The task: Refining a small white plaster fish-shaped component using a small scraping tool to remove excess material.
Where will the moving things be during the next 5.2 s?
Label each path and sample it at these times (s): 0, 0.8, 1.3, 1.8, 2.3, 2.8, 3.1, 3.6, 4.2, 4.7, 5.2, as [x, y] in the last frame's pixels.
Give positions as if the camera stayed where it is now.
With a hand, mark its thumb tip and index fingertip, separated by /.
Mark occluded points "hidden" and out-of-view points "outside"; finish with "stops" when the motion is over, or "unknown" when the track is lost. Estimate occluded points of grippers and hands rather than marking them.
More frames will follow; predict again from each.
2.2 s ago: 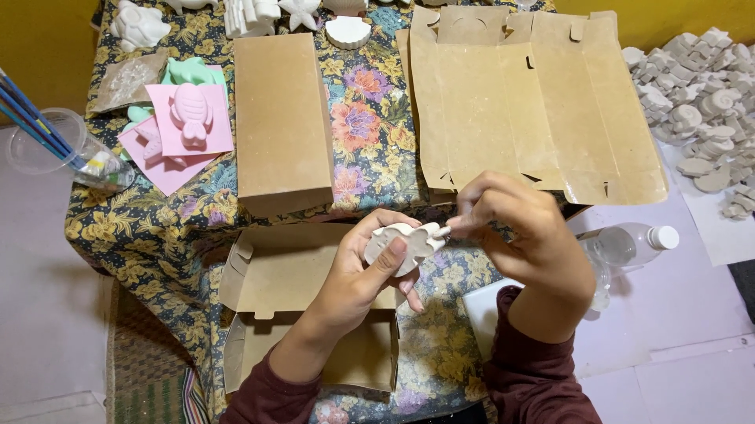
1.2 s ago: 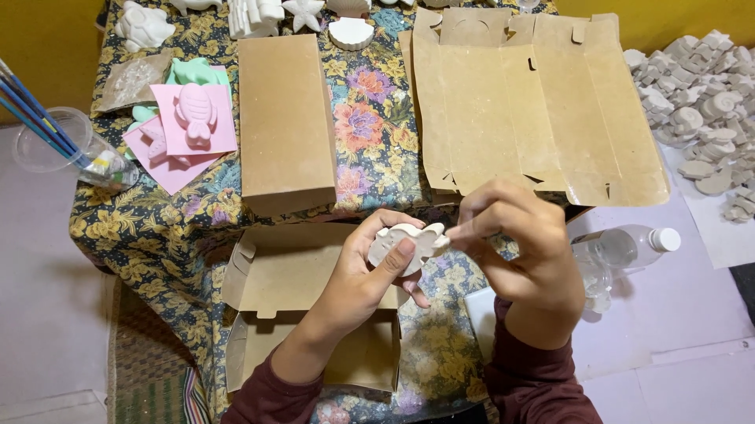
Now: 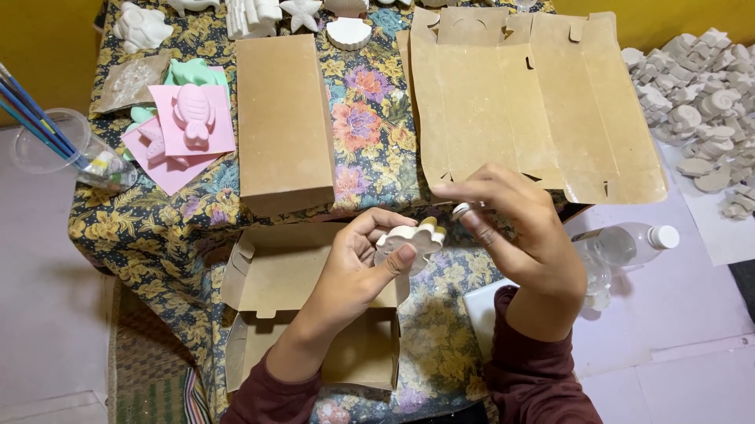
small scraping tool: [462, 211] [445, 244] [446, 234] [448, 237] [433, 215] [433, 229] [418, 207] [431, 222] [458, 199] [463, 223] [448, 228]
left hand: [414, 245]/[412, 222] [415, 244]/[417, 230] [418, 246]/[418, 236] [419, 244]/[419, 234] [393, 224]/[410, 233] [390, 225]/[402, 225] [392, 225]/[403, 224] [395, 223]/[406, 226] [417, 257]/[423, 231] [411, 248]/[423, 210] [419, 255]/[421, 217]
right hand: [465, 210]/[434, 188] [431, 251]/[446, 246] [429, 246]/[443, 232] [432, 240]/[442, 236] [450, 215]/[441, 217] [428, 222]/[422, 234] [436, 210]/[432, 219] [438, 218]/[427, 221] [434, 234]/[448, 198] [471, 230]/[452, 213] [446, 238]/[444, 228]

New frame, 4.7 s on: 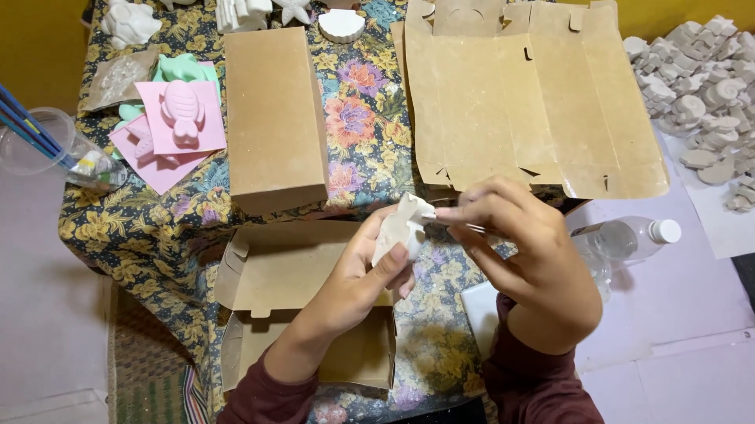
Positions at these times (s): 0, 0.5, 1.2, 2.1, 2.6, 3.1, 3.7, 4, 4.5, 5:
small scraping tool: [454, 223] [439, 227] [435, 233] [421, 232] [463, 199] [440, 212] [412, 233] [417, 248] [414, 243] [419, 224]
left hand: [402, 248]/[416, 208] [410, 254]/[414, 215] [418, 267]/[414, 213] [415, 256]/[395, 193] [427, 264]/[407, 202] [395, 232]/[407, 235] [392, 237]/[397, 240] [399, 234]/[407, 239] [393, 228]/[401, 237] [390, 232]/[402, 229]
right hand: [462, 230]/[443, 213] [437, 238]/[435, 228] [457, 244]/[445, 234] [436, 231]/[429, 231] [424, 238]/[436, 187] [451, 226]/[433, 191] [423, 243]/[443, 250] [433, 255]/[448, 258] [427, 251]/[448, 259] [432, 231]/[433, 242]

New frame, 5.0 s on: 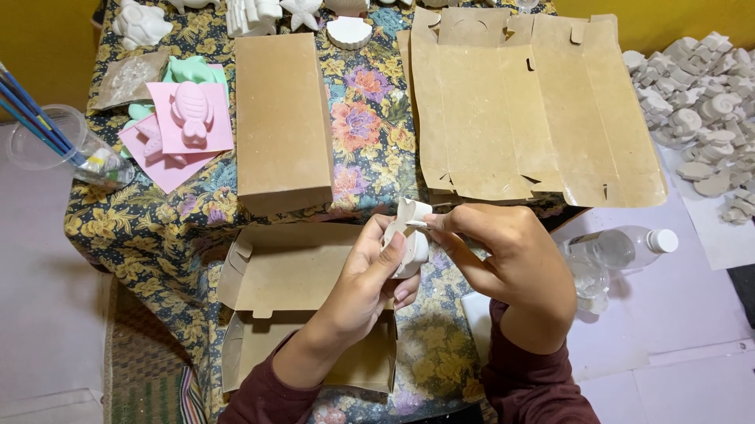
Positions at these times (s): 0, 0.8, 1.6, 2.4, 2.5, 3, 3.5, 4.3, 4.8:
white plaster fish: [408, 238] [402, 232] [412, 244] [424, 260] [430, 269] [408, 249] stops
small scraping tool: [426, 226] [417, 229] [438, 231] [452, 244] [457, 246] [429, 243] [438, 255] [437, 265] [439, 271]
left hand: [396, 234]/[408, 232] [391, 228]/[400, 230] [404, 242]/[417, 237] [431, 268]/[435, 248] [438, 278]/[442, 257] [409, 256]/[405, 220] [414, 258]/[409, 226] [411, 257]/[405, 223] [414, 262]/[405, 226]
right hand: [438, 234]/[439, 245] [441, 238]/[439, 248] [448, 235]/[450, 238] [431, 306]/[418, 221] [441, 315]/[418, 228] [443, 250]/[442, 241] [450, 258]/[469, 263] [450, 262]/[458, 268] [450, 266]/[462, 273]

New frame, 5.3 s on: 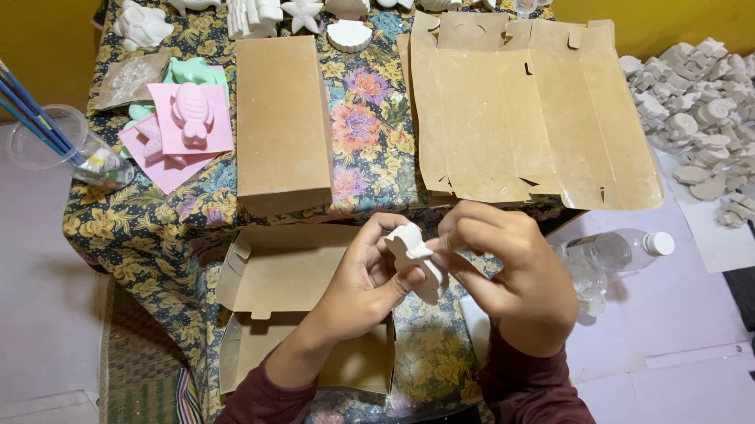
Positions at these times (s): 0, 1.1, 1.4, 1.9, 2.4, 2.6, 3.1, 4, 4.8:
small scraping tool: [425, 252] [484, 261] [466, 230] [442, 263] [448, 265] [442, 264] [451, 257] [443, 265] [462, 258]
left hand: [424, 270]/[414, 233] [420, 265]/[420, 228] [412, 260]/[418, 236] [422, 267]/[423, 239] [429, 270]/[429, 242] [430, 271]/[430, 244] [418, 262]/[418, 231] [430, 279]/[429, 246] [416, 271]/[418, 245]
right hand: [439, 253]/[464, 259] [434, 265]/[428, 217] [483, 231]/[476, 223] [447, 258]/[473, 264] [448, 258]/[485, 266] [445, 259]/[479, 267] [451, 252]/[480, 259] [446, 259]/[477, 267] [441, 297]/[411, 253]

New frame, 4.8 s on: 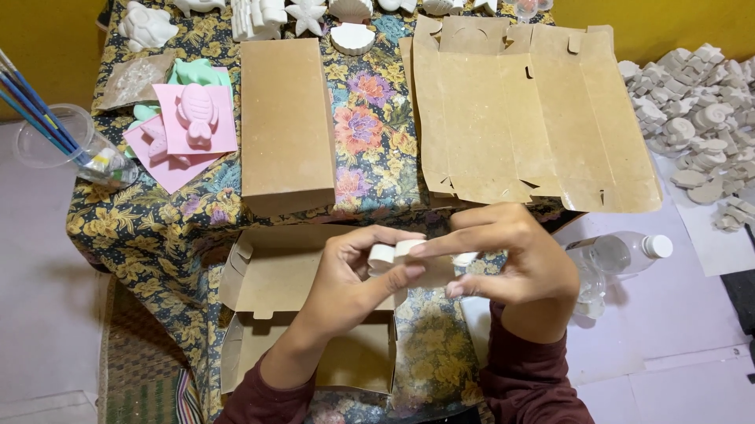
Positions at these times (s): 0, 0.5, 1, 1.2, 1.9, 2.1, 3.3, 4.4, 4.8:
white plaster fish: [413, 261] [421, 268] [415, 260] [418, 262] [410, 267] [398, 260] [400, 274] [394, 256] [393, 256]
small scraping tool: [465, 258] [482, 220] [448, 253] [445, 249] [443, 252] [440, 250] [433, 255] [434, 245] [428, 240]
left hand: [420, 271]/[421, 245] [428, 273]/[428, 237] [420, 263]/[424, 225] [426, 268]/[428, 226] [420, 263]/[434, 229] [413, 258]/[435, 233] [424, 270]/[439, 258] [389, 243]/[420, 231] [388, 237]/[423, 225]
right hand: [444, 296]/[414, 253] [434, 255]/[442, 193] [450, 250]/[473, 261] [448, 246]/[467, 255] [445, 247]/[462, 257] [444, 242]/[462, 255] [438, 250]/[455, 261] [435, 244]/[453, 255] [433, 239]/[449, 248]

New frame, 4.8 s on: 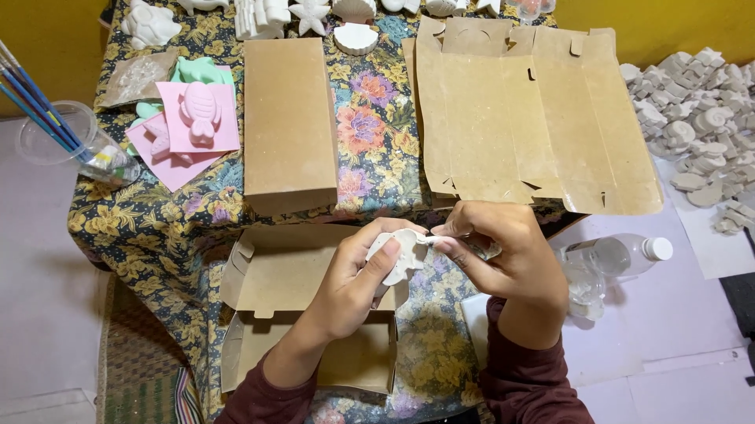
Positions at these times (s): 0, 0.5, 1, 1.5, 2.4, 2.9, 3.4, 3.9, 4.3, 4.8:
white plaster fish: [396, 256] [403, 264] [391, 253] [405, 264] [413, 255] [412, 257] [413, 257] [415, 272] stops
small scraping tool: [432, 240] [429, 238] [424, 248] [451, 222] [436, 251] [439, 249] [443, 253] [451, 257] [446, 251] [445, 250]
left hand: [392, 237]/[427, 226] [395, 238]/[427, 227] [387, 238]/[419, 225] [397, 242]/[426, 231] [407, 242]/[413, 219] [413, 248]/[413, 222] [415, 253]/[417, 221] [420, 264]/[426, 231] stops
right hand: [437, 240]/[452, 249] [433, 237]/[449, 246] [428, 245]/[444, 254] [427, 262]/[440, 219] [441, 249]/[461, 255] [445, 247]/[467, 257] [449, 244]/[466, 256] [454, 249]/[474, 260] [451, 243]/[469, 255] [449, 245]/[470, 255]

